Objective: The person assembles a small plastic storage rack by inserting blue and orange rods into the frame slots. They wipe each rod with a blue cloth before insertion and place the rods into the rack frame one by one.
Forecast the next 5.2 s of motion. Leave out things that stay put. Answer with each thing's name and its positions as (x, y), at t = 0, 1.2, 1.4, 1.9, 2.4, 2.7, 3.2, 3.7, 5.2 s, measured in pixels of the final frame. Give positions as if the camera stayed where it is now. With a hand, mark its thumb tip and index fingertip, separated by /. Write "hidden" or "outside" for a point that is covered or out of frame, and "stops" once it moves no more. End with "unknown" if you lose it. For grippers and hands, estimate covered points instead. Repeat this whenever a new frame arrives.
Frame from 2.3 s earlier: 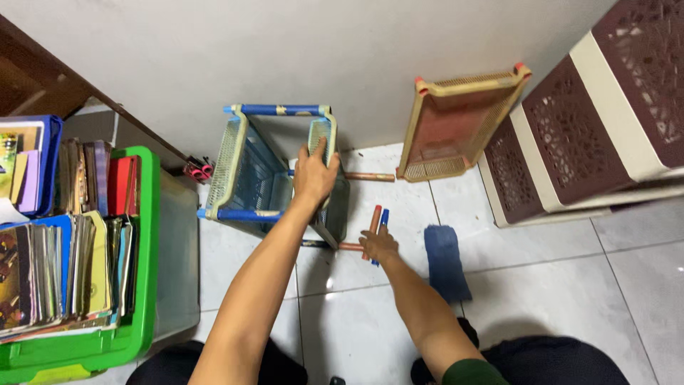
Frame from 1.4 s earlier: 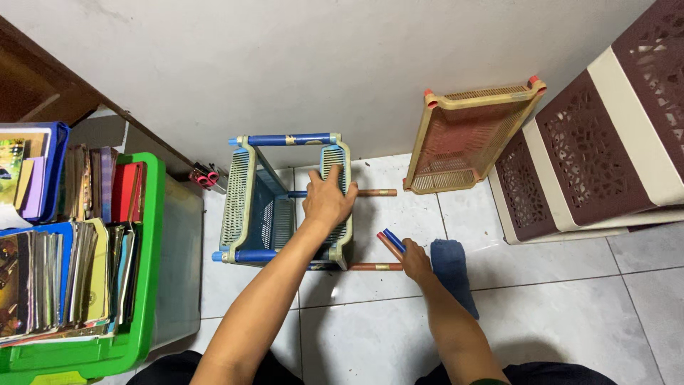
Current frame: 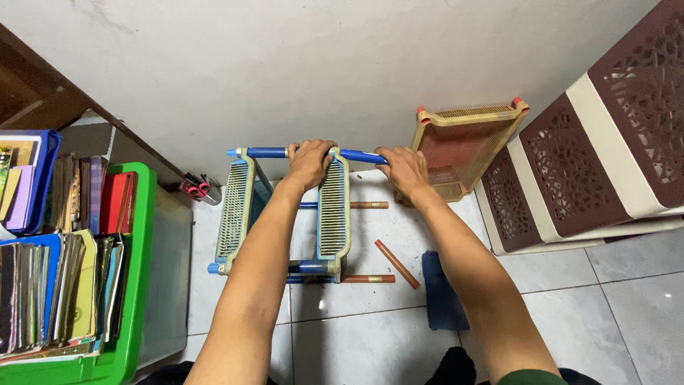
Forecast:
left hand: (332, 156)/(336, 148) (332, 154)/(336, 146) (332, 154)/(337, 145) (334, 155)/(339, 146) (336, 158)/(341, 148) (336, 156)/(342, 145) (335, 156)/(340, 145) (334, 156)/(340, 144) (335, 189)/(338, 164)
right hand: (377, 167)/(377, 156) (377, 157)/(386, 148) (376, 156)/(386, 148) (378, 161)/(383, 159) (360, 148)/(370, 150) (367, 153)/(371, 152) (359, 141)/(367, 147) (358, 151)/(362, 151) (399, 281)/(392, 265)

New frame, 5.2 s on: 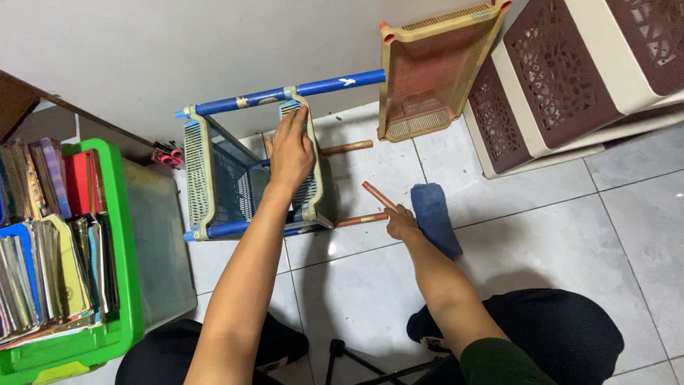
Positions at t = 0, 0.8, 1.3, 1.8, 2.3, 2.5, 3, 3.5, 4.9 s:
blue plastic basket rack: (256, 176) (266, 188) (265, 204) (261, 217) (262, 225) (262, 223) (261, 221) (260, 216) (270, 205)
orange rod: (385, 201) (380, 146) (383, 193) (377, 201) (367, 194) (368, 187) (362, 186) (358, 185) (376, 186)
left hand: (304, 135)/(303, 107) (322, 156)/(321, 136) (334, 231)/(317, 203) (320, 222)/(300, 202) (318, 206)/(295, 184) (319, 204)/(296, 183) (318, 200)/(297, 176) (321, 197)/(295, 179) (337, 201)/(315, 188)
right hand: (392, 223)/(385, 208) (394, 137)/(391, 126) (388, 186)/(383, 171) (389, 175)/(394, 167) (375, 174)/(389, 163) (376, 173)/(388, 162) (374, 160)/(379, 160) (369, 152)/(376, 156) (382, 176)/(387, 171)

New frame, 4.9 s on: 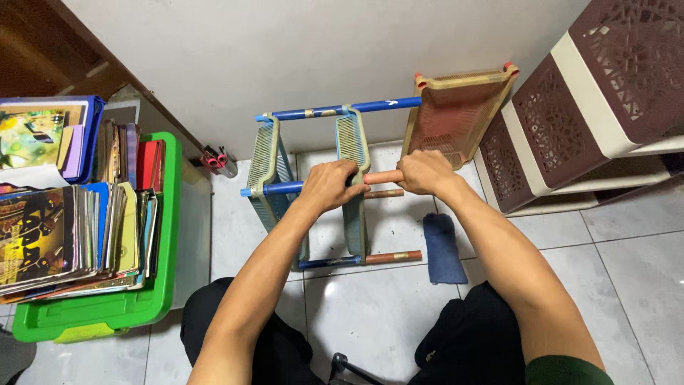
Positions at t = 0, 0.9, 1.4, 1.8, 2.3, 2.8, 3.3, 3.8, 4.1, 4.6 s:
blue rod: (386, 105) (379, 89) (352, 80) (317, 72) (281, 77) (249, 100) (243, 116) (249, 114) (272, 102) (295, 95)
orange rod: (402, 175) (406, 163) (386, 158) (346, 160) (293, 172) (253, 194) (239, 200) (239, 199) (229, 179) (231, 164)
left hand: (367, 190)/(350, 179) (365, 183)/(351, 173) (349, 188)/(329, 182) (319, 198)/(300, 196) (281, 200)/(266, 202) (265, 210)/(256, 211) (262, 207)/(256, 208) (262, 207)/(249, 214) (301, 216)/(284, 215) (358, 225)/(358, 231)
right hand: (402, 179)/(406, 177) (400, 162)/(404, 163) (445, 175)/(482, 137) (431, 191)/(434, 198) (438, 180)/(457, 169) (410, 175)/(416, 177) (390, 183)/(396, 177) (387, 204)/(393, 195) (364, 241)/(370, 224) (385, 181)/(387, 185)

